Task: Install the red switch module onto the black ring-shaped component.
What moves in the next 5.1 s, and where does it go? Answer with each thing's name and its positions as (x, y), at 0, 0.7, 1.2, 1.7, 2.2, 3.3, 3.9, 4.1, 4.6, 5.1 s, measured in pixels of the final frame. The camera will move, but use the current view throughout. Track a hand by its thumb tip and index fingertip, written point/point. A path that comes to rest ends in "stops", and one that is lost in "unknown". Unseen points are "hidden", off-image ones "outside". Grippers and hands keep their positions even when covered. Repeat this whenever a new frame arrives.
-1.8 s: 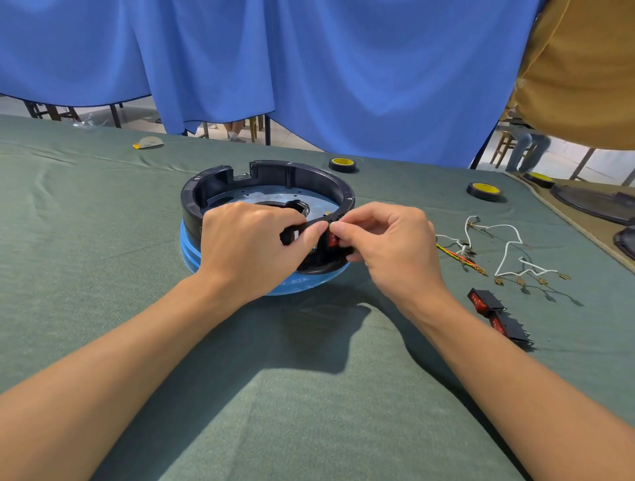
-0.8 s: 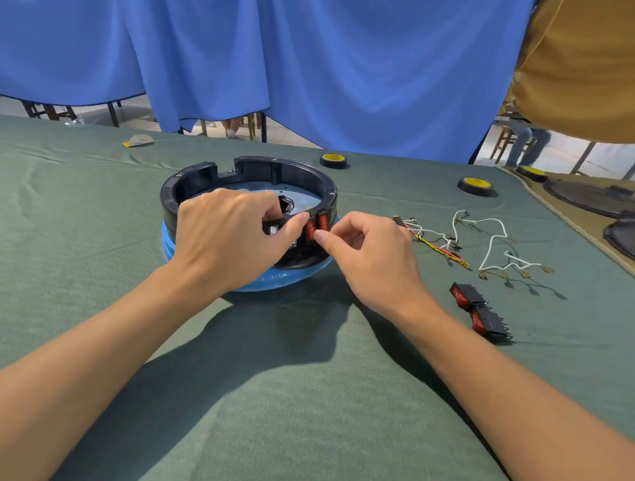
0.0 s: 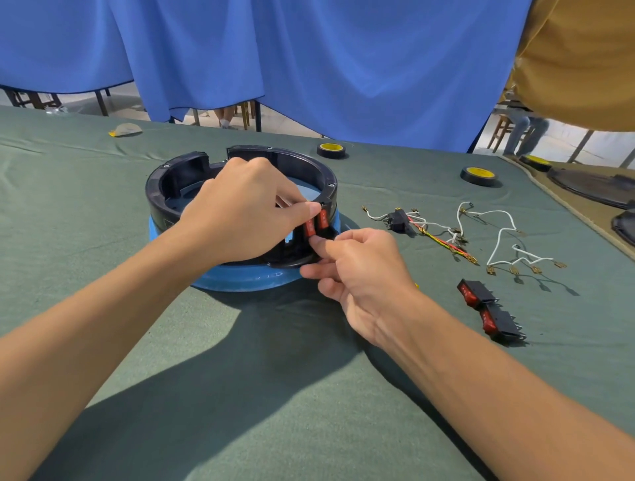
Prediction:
red rocker switch: (475, 293) (475, 293) (475, 293) (475, 308) (406, 242) (309, 232) (309, 235) (310, 236) (311, 231) (310, 228)
left hand: (319, 195)/(313, 208) (313, 201)/(310, 207) (304, 218)/(283, 214) (313, 220)/(287, 226) (308, 226)/(287, 215) (298, 216)/(265, 223) (313, 213)/(304, 206) (308, 208)/(304, 206) (311, 199)/(312, 196) (313, 236)/(305, 213)
right hand: (312, 241)/(329, 241) (312, 245)/(320, 240) (414, 242)/(415, 238) (429, 286)/(450, 278) (392, 241)/(391, 226) (307, 235)/(306, 224) (315, 231)/(308, 221) (325, 227)/(315, 215) (320, 240)/(311, 226) (333, 268)/(311, 244)

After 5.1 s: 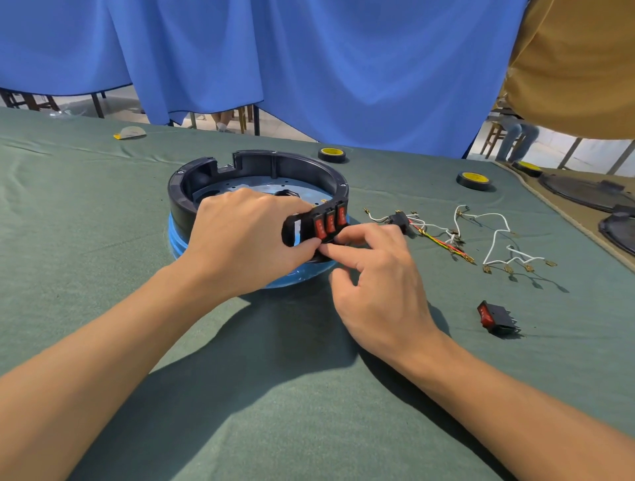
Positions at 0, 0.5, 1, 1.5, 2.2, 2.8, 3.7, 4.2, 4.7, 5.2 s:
red rocker switch: (496, 317) (496, 317) (496, 317) (467, 311) (404, 245) (329, 237) (325, 236) (321, 236) (321, 237) (320, 241)
left hand: (324, 235)/(314, 213) (322, 227)/(311, 210) (318, 208)/(306, 211) (316, 212)/(305, 210) (313, 234)/(308, 202) (319, 228)/(297, 217) (325, 219)/(301, 201) (326, 240)/(316, 198) (320, 235)/(318, 197) (321, 215)/(307, 224)
right hand: (340, 265)/(320, 242) (344, 258)/(327, 239) (457, 305)/(453, 287) (436, 294)/(436, 287) (417, 250)/(392, 230) (334, 248)/(330, 220) (310, 245)/(330, 233) (321, 244)/(340, 238) (316, 239)/(360, 213) (413, 203)/(402, 192)

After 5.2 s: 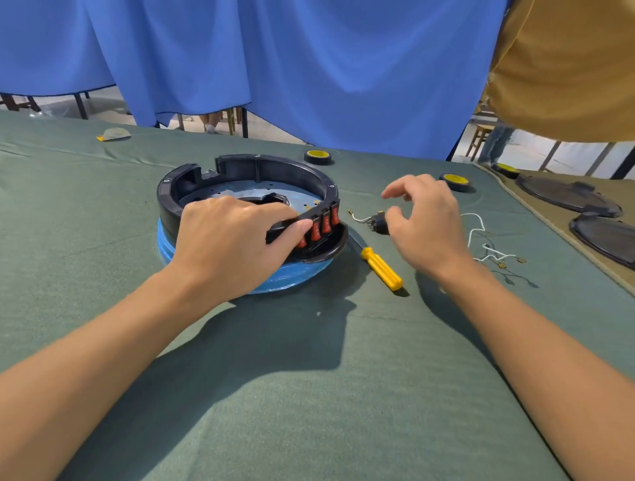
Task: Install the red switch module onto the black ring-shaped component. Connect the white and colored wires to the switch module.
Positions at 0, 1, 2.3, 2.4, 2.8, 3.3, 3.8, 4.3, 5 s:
black ring-shaped housing with blue base: (250, 221) (248, 221) (243, 218) (243, 217) (242, 219) (231, 218) (217, 229) stops
black power socket: (380, 223) (385, 229) (372, 213) (368, 215) (371, 215) (377, 208) (367, 211) (358, 208) (346, 202)
left hand: (302, 216)/(289, 225) (336, 214)/(316, 204) (334, 183)/(305, 192) (331, 188)/(313, 195) (311, 216)/(309, 214) (328, 178)/(293, 191) (299, 229)/(275, 229) (326, 203)/(280, 212) (301, 221)/(259, 244)
right hand: (392, 204)/(382, 193) (377, 224)/(382, 203) (348, 224)/(368, 182) (347, 229)/(363, 190) (350, 228)/(364, 208) (359, 224)/(370, 199) (364, 230)/(360, 190) (326, 226)/(355, 200) (330, 222)/(341, 183)

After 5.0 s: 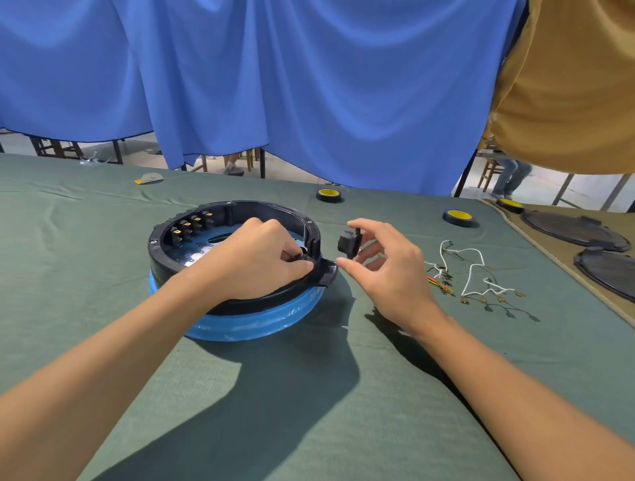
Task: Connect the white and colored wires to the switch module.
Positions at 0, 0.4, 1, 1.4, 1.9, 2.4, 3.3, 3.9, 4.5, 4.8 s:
black ring-shaped housing with blue base: (236, 267) (244, 278) stops
black power socket: (350, 242) (343, 233) (325, 235) (323, 240) (320, 248) (320, 249) (322, 242) (319, 250) stops
left hand: (311, 258)/(275, 278) (317, 243)/(321, 264) (316, 225)/(328, 228) (314, 232)/(323, 238) (314, 234)/(326, 239) (316, 236)/(327, 237) (318, 239)/(326, 231) (313, 239)/(324, 239) (317, 250)/(325, 241) (316, 254)/(327, 253)
right hand: (337, 258)/(347, 224) (339, 240)/(338, 224) (309, 242)/(314, 228) (308, 244)/(311, 234) (319, 242)/(320, 240) (319, 246)/(319, 236) (319, 250)/(319, 227) (323, 243)/(316, 235) (333, 218)/(331, 238) (318, 236)/(328, 241)

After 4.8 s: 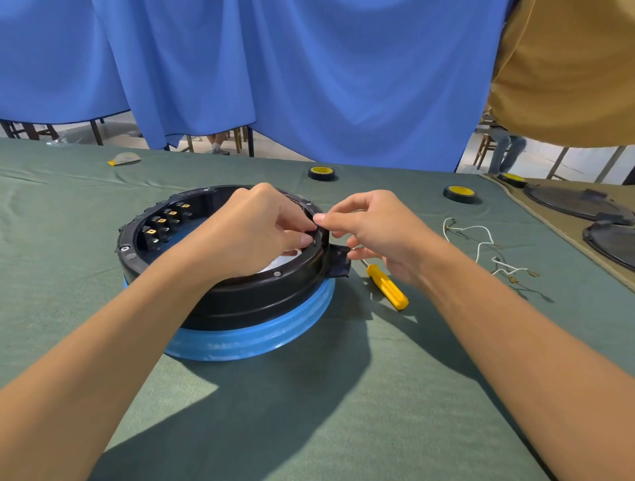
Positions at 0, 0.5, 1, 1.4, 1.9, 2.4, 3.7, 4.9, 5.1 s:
black ring-shaped housing with blue base: (225, 269) (226, 268) (226, 266) (226, 264) (228, 265) (229, 264) (234, 268) (272, 287) (274, 289)
white wire harness with brass terminals: (479, 251) (479, 251) (473, 254) (468, 256) (480, 237) (426, 221) (303, 201) (242, 269) (234, 267)
left hand: (309, 236)/(322, 234) (324, 224)/(320, 217) (338, 203)/(309, 226) (371, 257)/(348, 251) (362, 255)/(353, 251) (386, 238)/(364, 248) (211, 194)/(207, 188) (205, 217)/(212, 210) (203, 224)/(217, 221)
right hand: (311, 215)/(322, 221) (314, 225)/(324, 222) (442, 217)/(433, 219) (466, 243)/(458, 241) (475, 218)/(476, 222) (420, 197)/(427, 217) (307, 175)/(287, 188) (238, 241)/(236, 251) (232, 243)/(233, 248)

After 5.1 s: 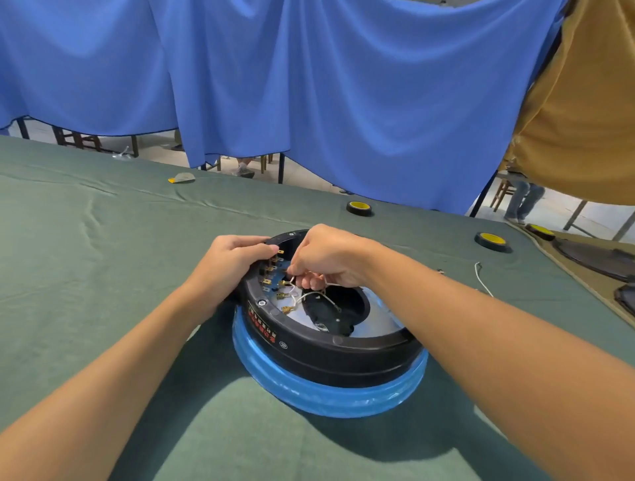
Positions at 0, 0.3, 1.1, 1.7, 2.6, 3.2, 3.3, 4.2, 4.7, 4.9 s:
white wire harness with brass terminals: (304, 295) (304, 296) (300, 294) (301, 293) (298, 292) (302, 293) (303, 292) (291, 294) (297, 291) (297, 291)
left hand: (276, 252)/(287, 250) (275, 251)/(289, 253) (272, 245)/(281, 243) (269, 244)/(279, 245) (269, 245)/(281, 246) (267, 244)/(280, 246) (267, 244)/(281, 246) (268, 244)/(284, 251) (258, 246)/(263, 265) (259, 251)/(265, 268)
right hand: (295, 271)/(294, 275) (297, 269)/(295, 277) (300, 268)/(295, 273) (301, 267)/(293, 272) (290, 262)/(287, 266) (281, 277)/(276, 278) (281, 278)/(277, 279) (272, 268)/(275, 272) (301, 260)/(275, 267) (286, 276)/(276, 274)

